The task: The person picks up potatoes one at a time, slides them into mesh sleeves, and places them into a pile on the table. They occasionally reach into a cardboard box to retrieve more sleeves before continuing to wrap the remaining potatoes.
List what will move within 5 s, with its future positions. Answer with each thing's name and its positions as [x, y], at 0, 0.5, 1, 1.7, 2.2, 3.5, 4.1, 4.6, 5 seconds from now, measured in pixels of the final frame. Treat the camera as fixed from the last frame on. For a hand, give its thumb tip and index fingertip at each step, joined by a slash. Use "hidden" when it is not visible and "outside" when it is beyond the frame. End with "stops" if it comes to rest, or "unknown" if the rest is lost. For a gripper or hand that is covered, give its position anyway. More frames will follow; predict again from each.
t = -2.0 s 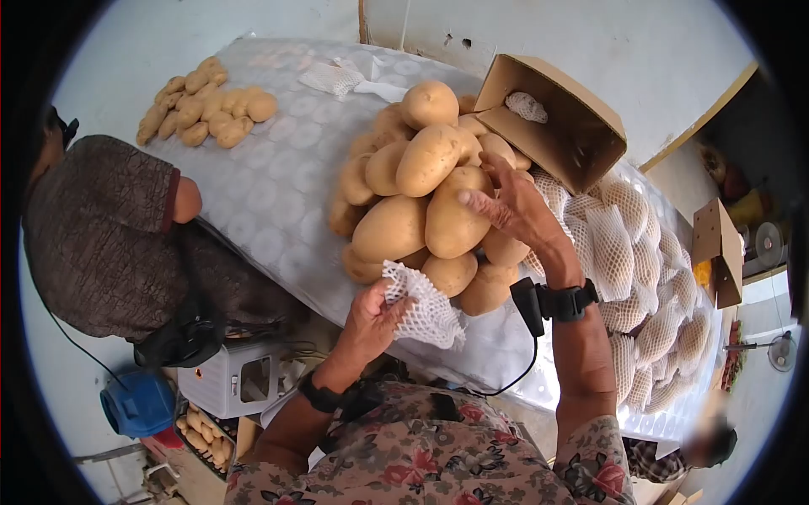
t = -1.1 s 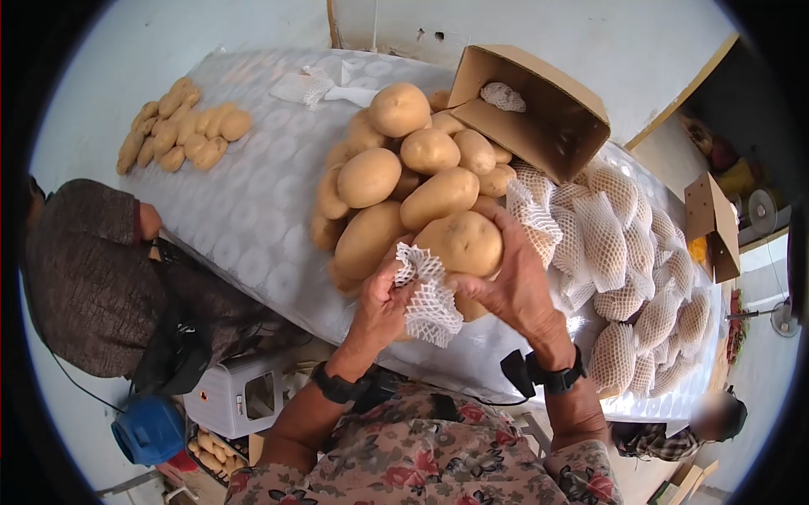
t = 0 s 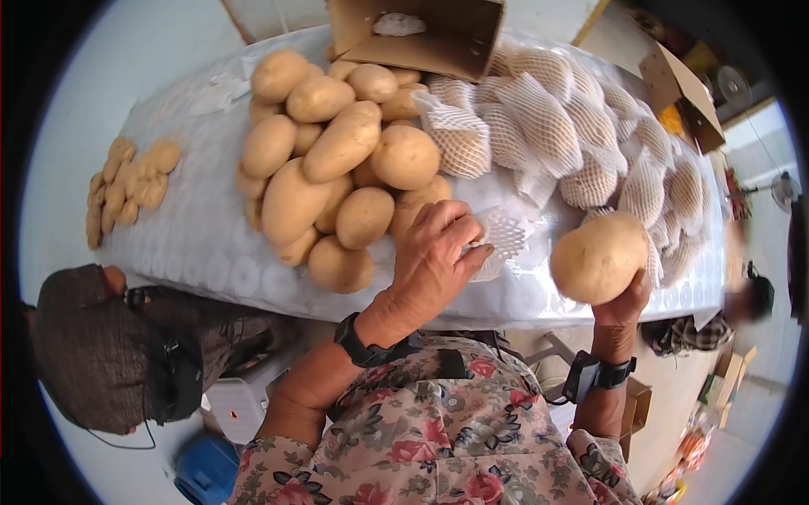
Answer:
large oval potato: [599, 258] [592, 278] [542, 291] [547, 280] [571, 253] [500, 256] [481, 261] [476, 270] [487, 252]
white foam mesh sleeve: [497, 242] [548, 239] [520, 221] [515, 235] [506, 236] [475, 257] [471, 281] [481, 278] [486, 260]
left hand: [479, 252]/[474, 237] [538, 254]/[532, 241] [522, 244]/[510, 232] [517, 251]/[501, 245] [525, 284]/[511, 273] [496, 311]/[488, 228] [471, 286]/[468, 229] [475, 293]/[466, 234] [486, 284]/[466, 209]
right hand: [637, 276]/[611, 223] [625, 301]/[611, 251] [582, 301]/[552, 247] [586, 291]/[559, 239] [560, 275]/[609, 231] [513, 289]/[512, 207] [509, 299]/[518, 279] [535, 294]/[544, 219] [500, 248]/[493, 220]

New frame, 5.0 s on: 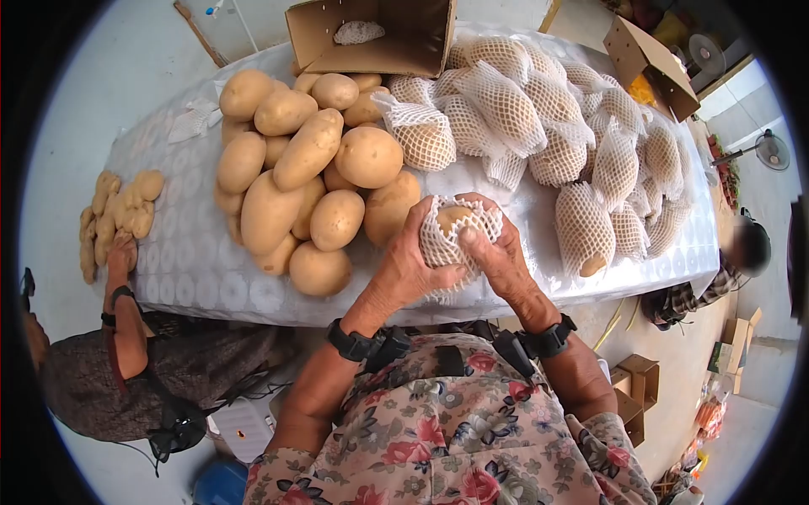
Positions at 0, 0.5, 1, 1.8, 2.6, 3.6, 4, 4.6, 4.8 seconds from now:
large oval potato: [455, 236] [465, 231] [474, 229] [466, 226] [479, 239] [476, 270] [470, 248] stops
white foam mesh sleeve: [455, 245] [462, 233] [474, 230] [464, 227] [474, 239] [473, 270] [466, 249] [472, 251] [473, 247]
left hand: [459, 269]/[430, 198] [471, 259]/[454, 198] [481, 256]/[465, 192] [441, 254]/[423, 237] [435, 230]/[435, 223] [420, 271]/[432, 254] [426, 265]/[423, 252] [448, 287]/[440, 235] [453, 281]/[442, 227]
right hand: [464, 229]/[458, 204] [463, 236]/[471, 194] [504, 197]/[502, 190] [508, 199]/[504, 192] [486, 273]/[491, 209] [485, 311]/[497, 242] [479, 292]/[493, 220] [517, 253]/[514, 242] [519, 245]/[517, 244]

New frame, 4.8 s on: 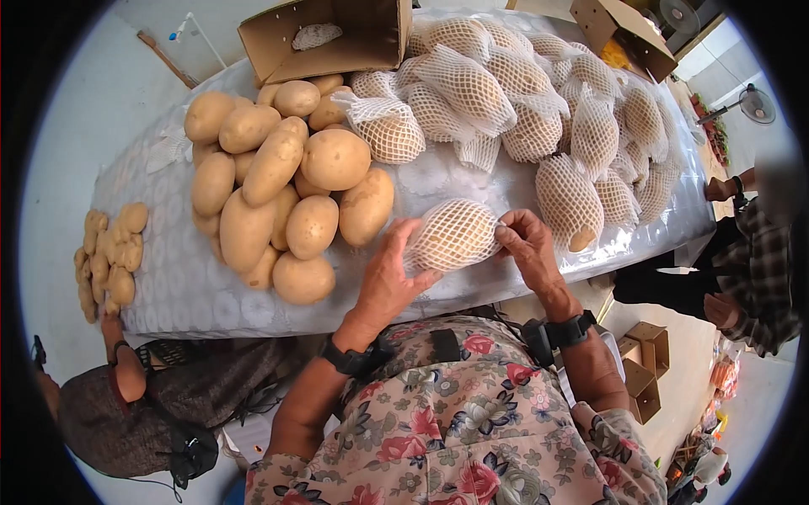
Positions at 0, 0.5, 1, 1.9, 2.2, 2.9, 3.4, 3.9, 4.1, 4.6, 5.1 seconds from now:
large oval potato: [453, 235] [452, 234] [460, 230] [437, 230] [455, 188] [575, 114] [561, 61] [555, 61] [542, 79] stops
white foam mesh sleeve: [451, 236] [452, 235] [459, 230] [436, 230] [452, 185] [575, 112] [561, 60] [555, 59] [542, 79] stops
left hand: [435, 273]/[416, 220] [433, 268]/[427, 223] [425, 251]/[420, 216] [417, 250]/[413, 214] [395, 274]/[397, 250] [387, 282]/[386, 268] [387, 278]/[381, 266] [383, 276]/[376, 265] [383, 277]/[378, 267] [338, 320]/[335, 310] [381, 323]/[386, 299]
right hand: [499, 228]/[499, 227] [496, 215]/[492, 211] [504, 219]/[501, 209] [455, 261]/[433, 205] [459, 212]/[469, 169] [595, 94]/[565, 90] [560, 48]/[565, 52] [551, 46]/[571, 40] [528, 28]/[530, 18] [336, 59]/[346, 51] [312, 55]/[317, 43]

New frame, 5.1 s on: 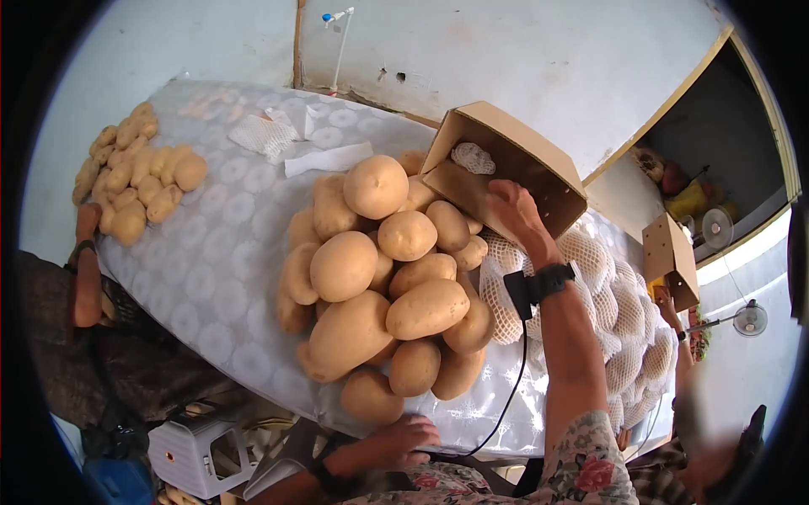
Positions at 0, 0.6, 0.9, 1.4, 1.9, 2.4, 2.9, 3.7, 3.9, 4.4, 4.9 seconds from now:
white foam mesh sleeve: [473, 158] [473, 158] [498, 169] [501, 410] [527, 455] [552, 465] [555, 455] [503, 429] [510, 426] [530, 433] [515, 441]
left hand: [428, 460]/[439, 443] [432, 444]/[440, 428] [433, 447]/[443, 431] [428, 461]/[433, 406] [520, 468]/[524, 434] [554, 479]/[549, 454] [559, 463]/[566, 434] [503, 427]/[530, 425] [508, 424]/[533, 418] [519, 430]/[522, 431] [517, 436]/[510, 444]
right hand: [488, 200]/[493, 186] [470, 177]/[473, 168] [519, 184]/[510, 180] [553, 402]/[532, 402] [577, 472]/[566, 461] [592, 469]/[588, 457] [587, 458]/[574, 458] [530, 427]/[520, 418] [587, 431]/[574, 425] [569, 458]/[565, 446] [555, 479]/[539, 443]

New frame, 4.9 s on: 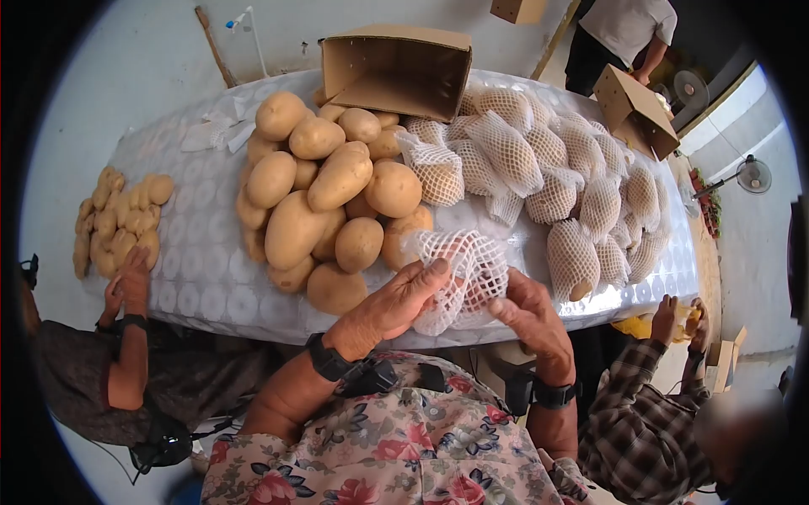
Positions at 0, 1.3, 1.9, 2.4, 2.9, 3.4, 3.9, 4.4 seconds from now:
white foam mesh sleeve: [458, 278] [452, 291] [453, 282] [459, 272] [459, 253] [453, 250] [471, 259] [474, 268]
long potato: [340, 178] [340, 178] [340, 178] [340, 178] [340, 178] [355, 188] [437, 275] [456, 264]
left hand: [444, 263]/[455, 283] [435, 278]/[441, 285] [423, 263]/[431, 263] [461, 281]/[463, 260] [328, 230]/[314, 188] [375, 225]/[359, 161] [448, 300]/[439, 250] [444, 287]/[457, 254]
right hand: [497, 298]/[477, 269] [491, 291]/[479, 284] [499, 277]/[481, 271] [457, 288]/[460, 276] [481, 257]/[477, 259] [480, 254]/[477, 258] [477, 298]/[475, 293] [475, 312]/[479, 305]

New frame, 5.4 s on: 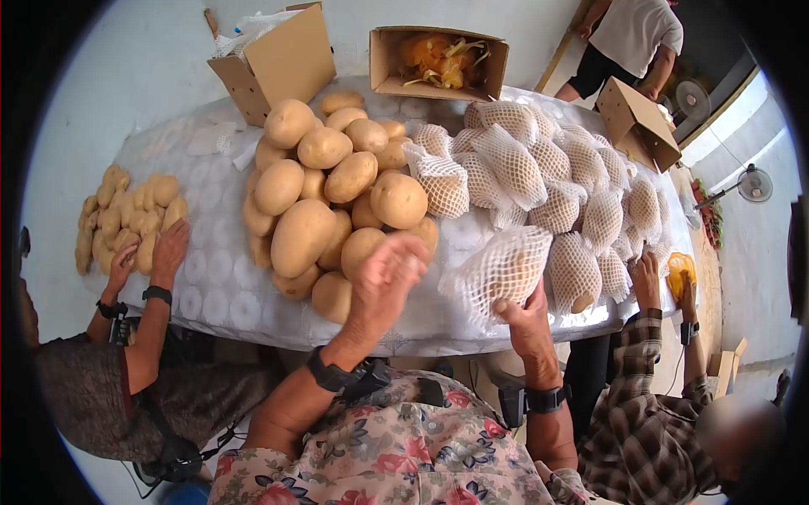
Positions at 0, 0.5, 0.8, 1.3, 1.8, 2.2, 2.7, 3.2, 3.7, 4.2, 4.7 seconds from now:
white foam mesh sleeve: [501, 271] [451, 264] [438, 260] [461, 266] [472, 306] [474, 297] [472, 265] [493, 296] [494, 282] [464, 292] [503, 271]
long potato: [508, 271] [452, 265] [439, 257] [461, 258] [470, 297] [472, 287] [472, 265] [490, 296] [491, 281] [460, 293] [502, 273]
left hand: [422, 262]/[420, 244] [457, 279]/[454, 248] [438, 266]/[435, 237] [467, 282]/[457, 243] [468, 329]/[479, 279] [482, 320]/[473, 255] [473, 320]/[472, 280] [483, 338]/[491, 291] [478, 325]/[488, 295] [478, 279]/[474, 266] [472, 266]/[475, 263]
right hand: [499, 302]/[513, 262] [446, 315]/[495, 249] [445, 318]/[459, 279] [461, 301]/[460, 263] [489, 320]/[464, 274] [482, 302]/[479, 268] [465, 284]/[483, 241] [507, 260]/[509, 255] [513, 299]/[485, 261] [454, 322]/[468, 274] [490, 298]/[507, 261]

